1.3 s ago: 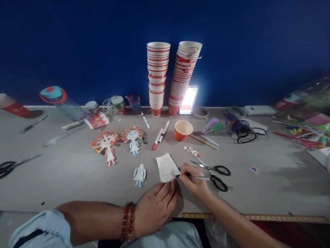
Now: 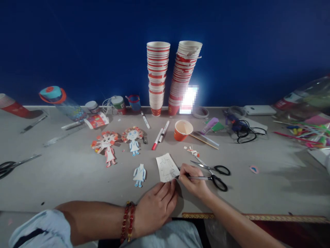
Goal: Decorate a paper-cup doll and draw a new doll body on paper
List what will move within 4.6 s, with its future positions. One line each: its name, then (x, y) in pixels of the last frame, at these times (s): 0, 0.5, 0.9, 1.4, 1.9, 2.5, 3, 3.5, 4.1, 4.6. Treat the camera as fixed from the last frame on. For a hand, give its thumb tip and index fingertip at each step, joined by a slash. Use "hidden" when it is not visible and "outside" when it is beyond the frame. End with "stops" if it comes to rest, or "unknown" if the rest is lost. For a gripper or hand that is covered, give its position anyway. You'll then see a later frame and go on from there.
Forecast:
white paper with doll sketch: (167, 168) (167, 168) (167, 168) (167, 168) (167, 168) (168, 168) (167, 166) (169, 164) (169, 165) (163, 159)
black ballpoint pen: (192, 178) (193, 177) (193, 178) (196, 177) (196, 176) (196, 172) (193, 180) (202, 182) (204, 181) (193, 180)
left hand: (175, 218)/(178, 190) (175, 218)/(177, 190) (175, 218)/(178, 190) (175, 217)/(177, 190) (176, 217)/(178, 190) (175, 219)/(178, 190) (178, 230)/(176, 194) (161, 163)/(159, 167) (160, 163)/(159, 171) (154, 157)/(152, 164)
right hand: (181, 174)/(185, 180) (182, 174)/(186, 181) (183, 174)/(187, 181) (185, 173)/(188, 180) (185, 172)/(187, 179) (184, 165)/(181, 162) (180, 167)/(175, 165) (180, 166)/(179, 163) (180, 167)/(181, 163) (181, 163)/(176, 161)

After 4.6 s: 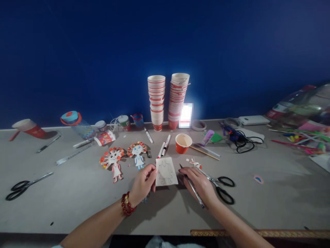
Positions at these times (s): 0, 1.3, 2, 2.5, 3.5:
white paper with doll sketch: (166, 172) (161, 169) (143, 150) (142, 150) (126, 140)
black ballpoint pen: (192, 186) (174, 187) (174, 187) (175, 176) hidden
left hand: (157, 169)/(156, 177) (154, 165)/(154, 174) (137, 151)/(137, 160) (134, 150)/(136, 155) (119, 144)/(123, 151)
right hand: (184, 175)/(179, 173) (170, 170)/(173, 177) (180, 166)/(183, 173) (176, 176)/(178, 178) (165, 154)/(163, 149)

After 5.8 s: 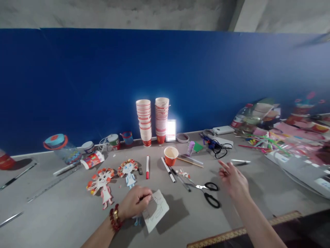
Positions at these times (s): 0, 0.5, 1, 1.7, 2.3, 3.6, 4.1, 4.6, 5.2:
white paper with doll sketch: (155, 210) (152, 187) (153, 183) (151, 189) (150, 187) (146, 182) (146, 180) (144, 180) (147, 181)
black-handled scissors: (202, 189) (202, 189) (202, 189) (202, 189) (202, 189) (199, 187) (203, 189) (210, 194) (188, 184)
white marker with white cap: (241, 162) (232, 150) (232, 150) (232, 150) hidden hidden hidden hidden hidden
left hand: (150, 196)/(146, 203) (146, 181)/(145, 190) (147, 179)/(148, 188) (143, 177)/(157, 183) (144, 178)/(157, 180) (140, 174)/(155, 173) (138, 173)/(154, 173) (138, 173)/(154, 173) (141, 173)/(156, 175)
right hand: (223, 162)/(224, 165) (164, 179)/(165, 189) (160, 177)/(162, 187) (158, 183)/(160, 193) (159, 183)/(160, 192) (200, 182)/(198, 182) (209, 195)/(208, 187) (220, 199)/(218, 196) (190, 194)/(188, 191)

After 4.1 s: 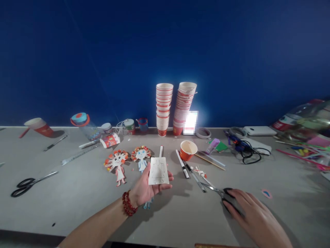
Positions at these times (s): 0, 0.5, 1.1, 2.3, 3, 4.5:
white paper with doll sketch: (158, 171) (157, 170) (160, 172) (161, 175) (141, 156) (163, 177)
black-handled scissors: (222, 194) (229, 201) (208, 188) (177, 176) (176, 185) (181, 195)
blue and white paper doll body: (148, 204) (148, 204) (148, 204) (148, 204) (148, 204) (164, 175)
left hand: (151, 162)/(168, 166) (152, 162)/(167, 165) (154, 163)/(169, 168) (166, 176)/(164, 170) (144, 157)/(144, 154) (159, 168)/(165, 175)
right hand: (228, 202)/(227, 192) (241, 209)/(238, 204) (209, 199)/(205, 193) (169, 181)/(178, 178) (186, 190)/(185, 186) (167, 169)/(167, 167)

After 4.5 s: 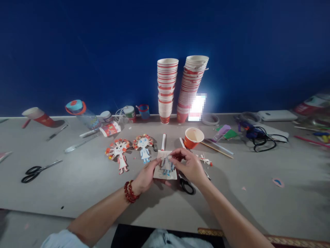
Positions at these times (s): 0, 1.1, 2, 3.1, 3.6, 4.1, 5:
white paper with doll sketch: (166, 166) (168, 166) (169, 168) (168, 167) (166, 166) (128, 139) (168, 154)
blue and white paper doll body: (167, 165) (167, 167) (168, 169) (168, 168) (168, 167) (165, 169) (162, 172)
left hand: (162, 157)/(168, 164) (171, 169)/(172, 165) (172, 169)/(175, 168) (171, 168)/(171, 167) (172, 169)/(171, 164) (129, 138)/(133, 135) (131, 151)/(134, 151)
right hand: (170, 158)/(170, 156) (172, 159)/(174, 154) (169, 160)/(176, 165) (169, 158)/(174, 162) (170, 158)/(170, 157) (169, 157)/(169, 156) (174, 158)/(178, 161)

